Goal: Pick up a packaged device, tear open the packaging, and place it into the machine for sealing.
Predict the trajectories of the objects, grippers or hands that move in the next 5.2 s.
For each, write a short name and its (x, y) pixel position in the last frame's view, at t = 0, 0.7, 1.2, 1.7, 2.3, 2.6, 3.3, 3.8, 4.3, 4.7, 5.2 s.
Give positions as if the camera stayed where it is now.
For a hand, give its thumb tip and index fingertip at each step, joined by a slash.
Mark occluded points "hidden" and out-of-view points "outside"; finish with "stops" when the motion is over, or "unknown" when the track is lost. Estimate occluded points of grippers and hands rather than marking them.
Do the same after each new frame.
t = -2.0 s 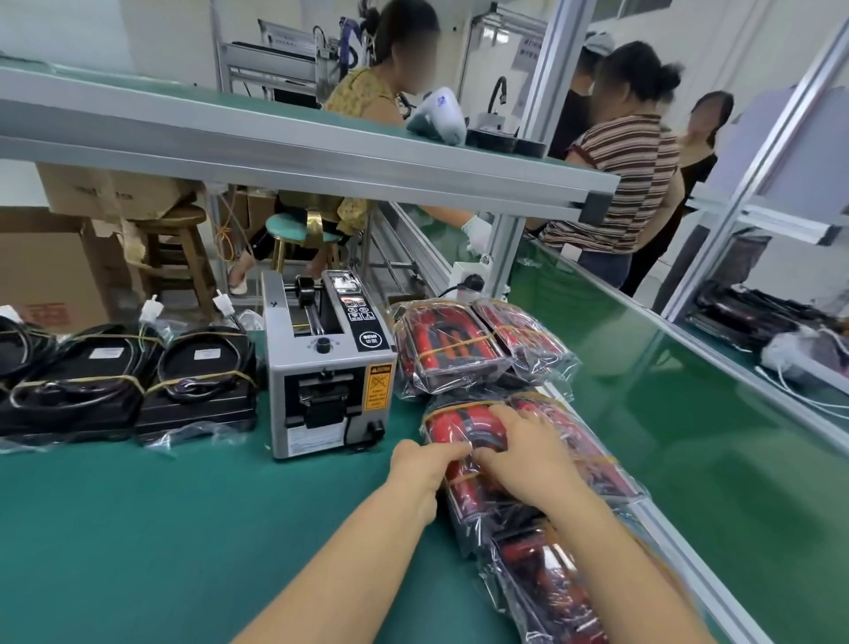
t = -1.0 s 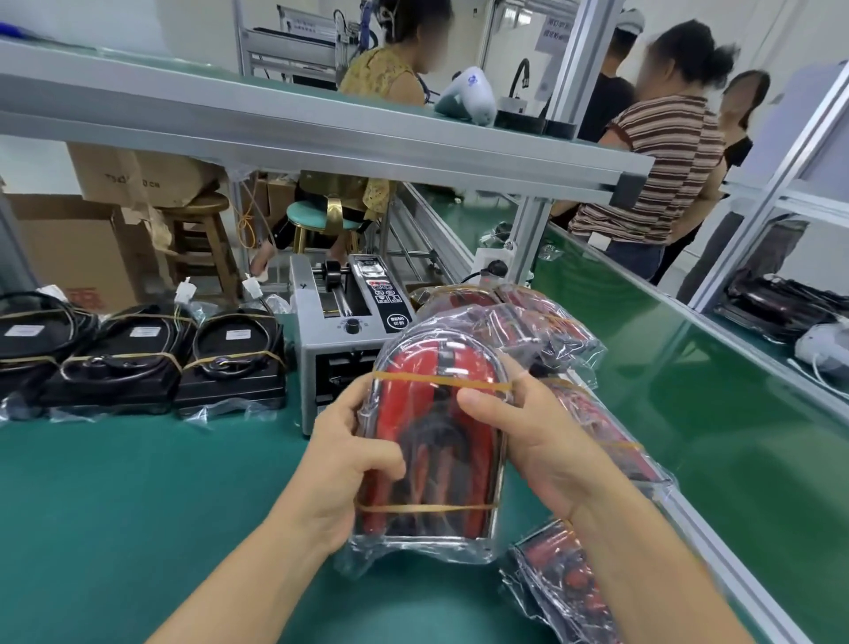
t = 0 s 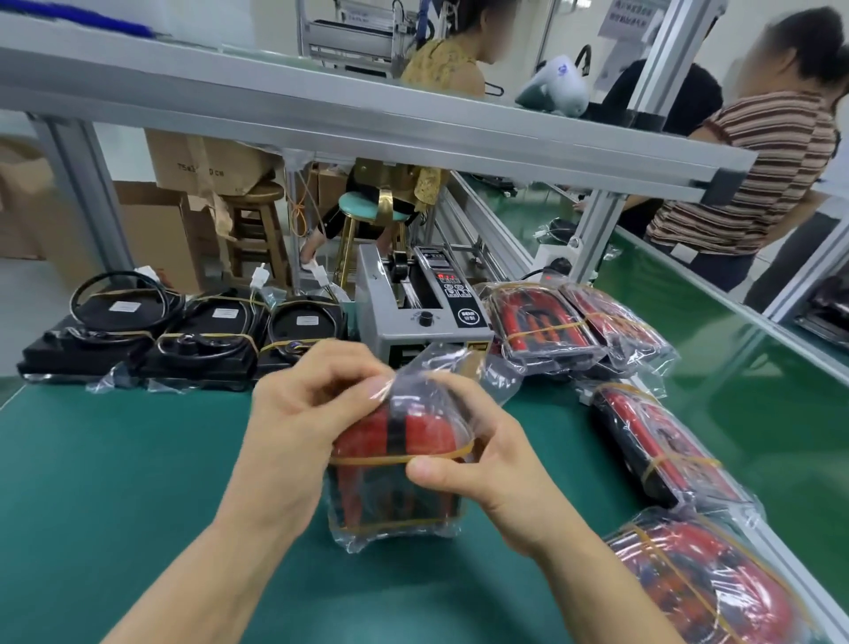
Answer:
red and black device in clear plastic wrap: (398, 458) (407, 449) (414, 441) (375, 454) (307, 432) (317, 424) (314, 427) (314, 439) stops
left hand: (397, 390)/(391, 387) (437, 463)/(416, 364) (439, 511)/(407, 402) (378, 470)/(391, 379) (350, 458)/(322, 379) (358, 453)/(331, 378) (357, 446)/(326, 382) (363, 450)/(327, 393) (373, 449)/(332, 395) (373, 442)/(334, 394) (370, 440)/(332, 391)
right hand: (407, 473)/(412, 384) (456, 447)/(460, 336) (378, 474)/(397, 397) (391, 484)/(376, 391) (433, 389)/(431, 402) (436, 361)/(429, 382) (387, 374)/(387, 373) (340, 411)/(332, 412) (339, 413)/(344, 426) (354, 413)/(343, 424) (331, 424)/(338, 422)

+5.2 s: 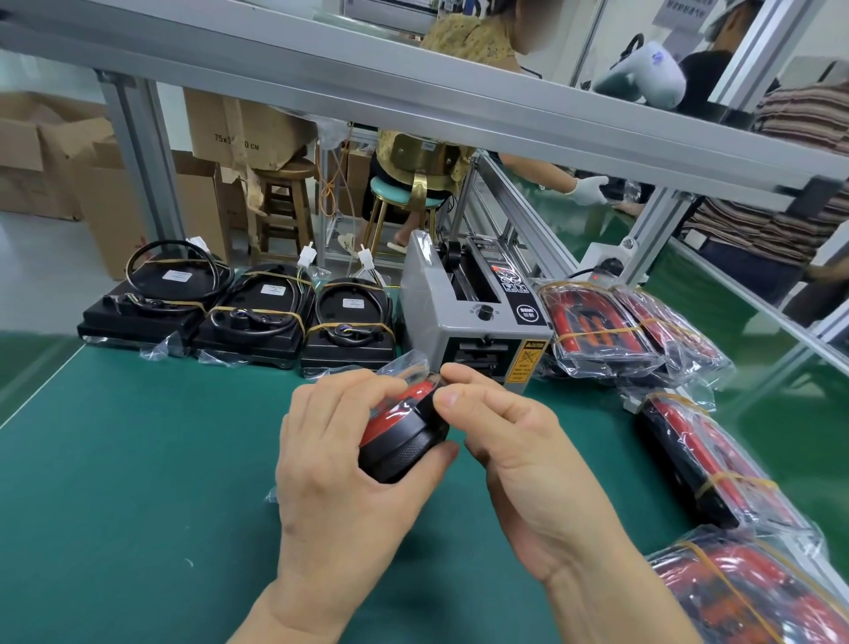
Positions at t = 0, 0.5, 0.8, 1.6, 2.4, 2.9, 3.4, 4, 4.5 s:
red and black device in clear plastic wrap: (399, 433) (398, 433) (398, 431) (403, 430) (384, 437) (428, 450) (426, 462) (444, 466) (441, 462)
left hand: (452, 437)/(412, 383) (456, 431)/(411, 384) (456, 428)/(410, 384) (449, 431)/(409, 382) (397, 431)/(367, 377) (378, 437)/(382, 367) (408, 438)/(393, 399) (405, 515)/(418, 434) (404, 515)/(418, 433)
right hand: (423, 419)/(425, 416) (429, 404)/(436, 428) (419, 410)/(425, 420) (455, 391)/(464, 373) (438, 494)/(452, 355) (446, 478)/(442, 414) (420, 413)/(415, 412) (497, 390)/(499, 409) (482, 359)/(493, 369)

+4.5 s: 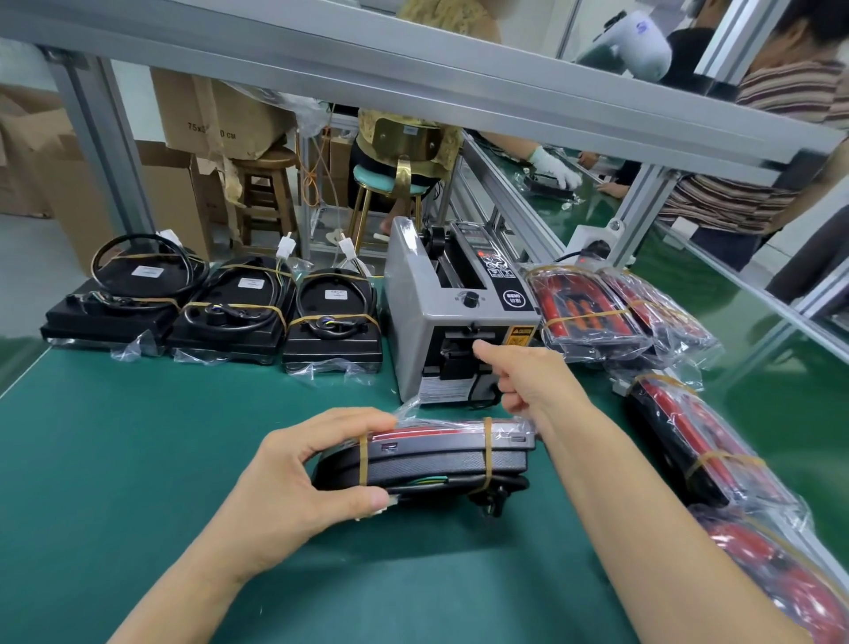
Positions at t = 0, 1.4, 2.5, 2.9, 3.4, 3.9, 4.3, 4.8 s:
left hand: (390, 513)/(402, 427) (432, 518)/(424, 436) (442, 526)/(427, 442) (439, 527)/(424, 443) (436, 518)/(426, 446) (437, 516)/(424, 443) (438, 512)/(423, 442) (433, 517)/(428, 444)
right hand: (469, 348)/(481, 358) (416, 462)/(415, 470) (430, 466)/(426, 482) (427, 476)/(422, 492) (427, 472)/(425, 479) (423, 459)/(426, 461) (426, 469)/(425, 470) (426, 469)/(430, 490)

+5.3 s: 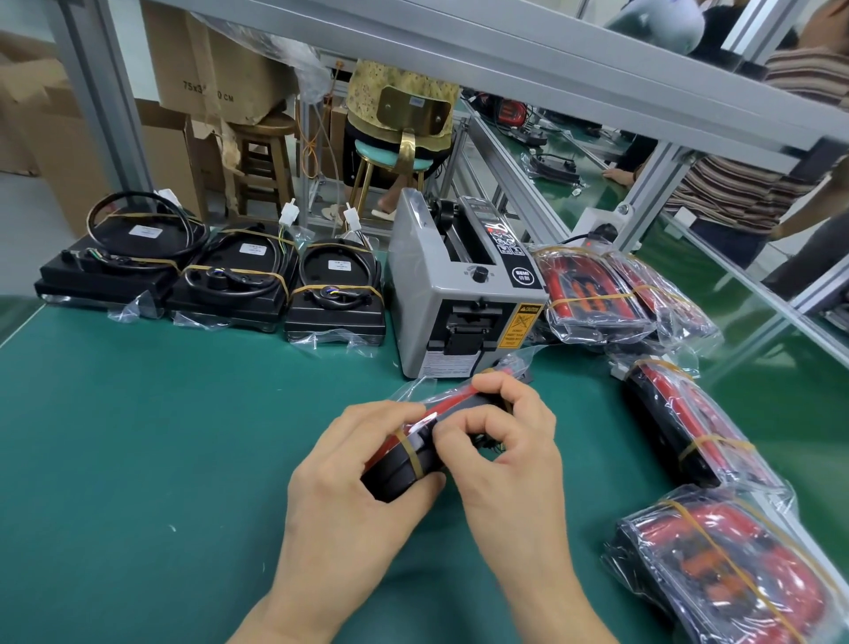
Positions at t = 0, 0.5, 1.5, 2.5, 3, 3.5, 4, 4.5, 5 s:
left hand: (440, 484)/(437, 415) (447, 484)/(440, 413) (448, 485)/(438, 414) (447, 482)/(439, 416) (450, 482)/(440, 415) (455, 480)/(445, 419) (445, 479)/(441, 417) (447, 485)/(440, 416) (388, 486)/(393, 407)
right hand: (435, 434)/(434, 448) (461, 426)/(451, 440) (436, 434)/(434, 450) (439, 439)/(441, 463) (439, 436)/(438, 446) (452, 442)/(460, 408) (422, 443)/(453, 392) (425, 428)/(444, 389) (478, 404)/(472, 378)

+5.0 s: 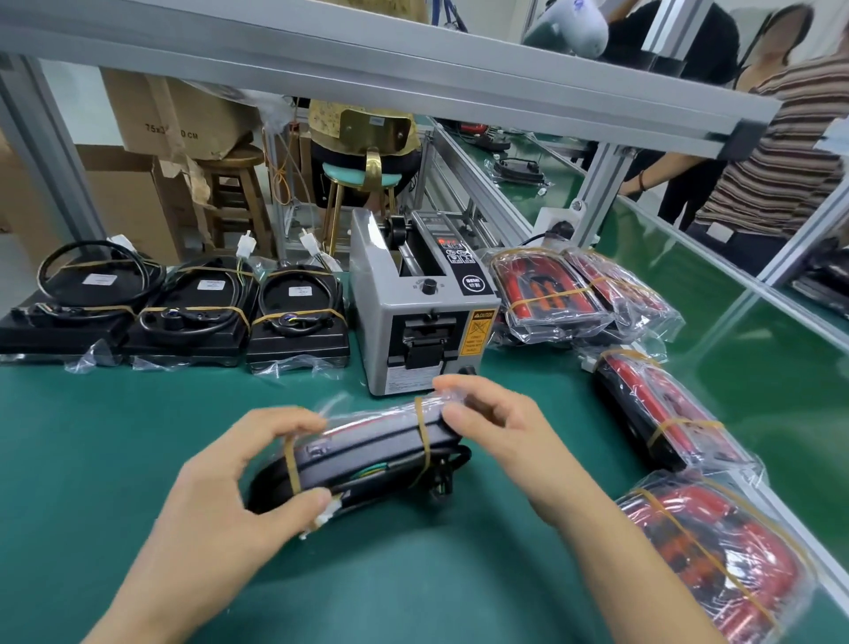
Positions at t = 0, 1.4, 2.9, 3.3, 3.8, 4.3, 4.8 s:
red and black device in clear plastic wrap: (369, 455) (341, 423) (353, 435) (355, 428) stops
left hand: (335, 512)/(337, 431) (367, 451)/(376, 386) (372, 463)/(396, 404) (366, 457)/(390, 405) (367, 461)/(388, 410) (374, 458)/(360, 396) (371, 460)/(374, 401)
right hand: (431, 417)/(425, 391) (433, 332)/(441, 337) (392, 400)/(390, 409) (421, 375)/(412, 382) (403, 392)/(404, 409) (394, 390)/(394, 403) (391, 391)/(390, 403)

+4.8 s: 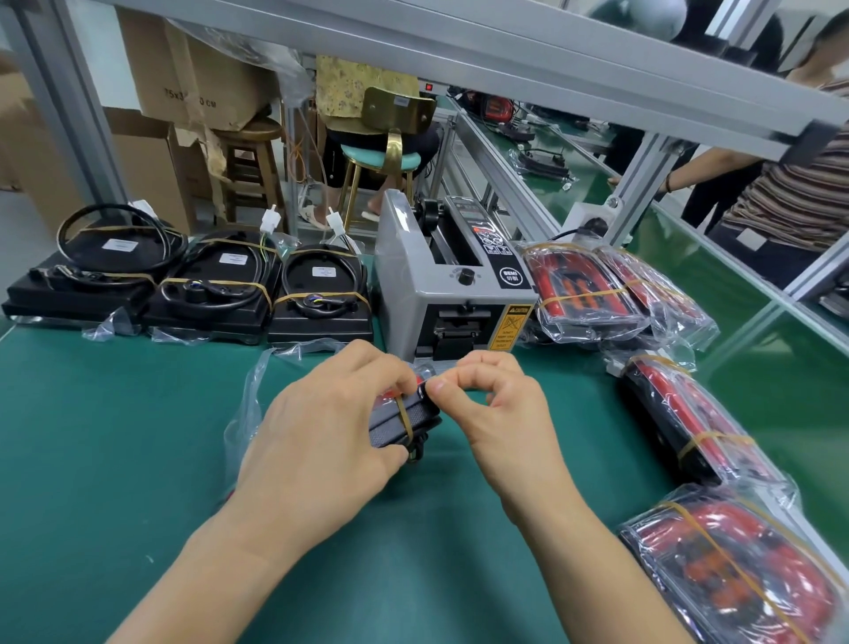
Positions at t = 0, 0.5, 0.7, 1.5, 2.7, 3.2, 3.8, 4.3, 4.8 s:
red and black device in clear plastic wrap: (390, 420) (389, 417) (382, 413) (396, 398) (380, 428) (354, 369) (366, 372) (382, 375) (376, 375)
left hand: (404, 454)/(414, 394) (398, 452)/(407, 400) (394, 446)/(402, 382) (356, 429)/(356, 317) (400, 423)/(395, 319) (390, 425)/(360, 329) (393, 427)/(368, 347) (417, 416)/(389, 350) (413, 411)/(381, 349)
right hand: (426, 382)/(426, 395) (445, 376)/(453, 366) (418, 373)/(423, 388) (439, 429)/(451, 333) (389, 305)/(390, 341) (482, 335)/(477, 332) (461, 326)/(476, 331) (413, 363)/(400, 363) (405, 361)/(388, 366)

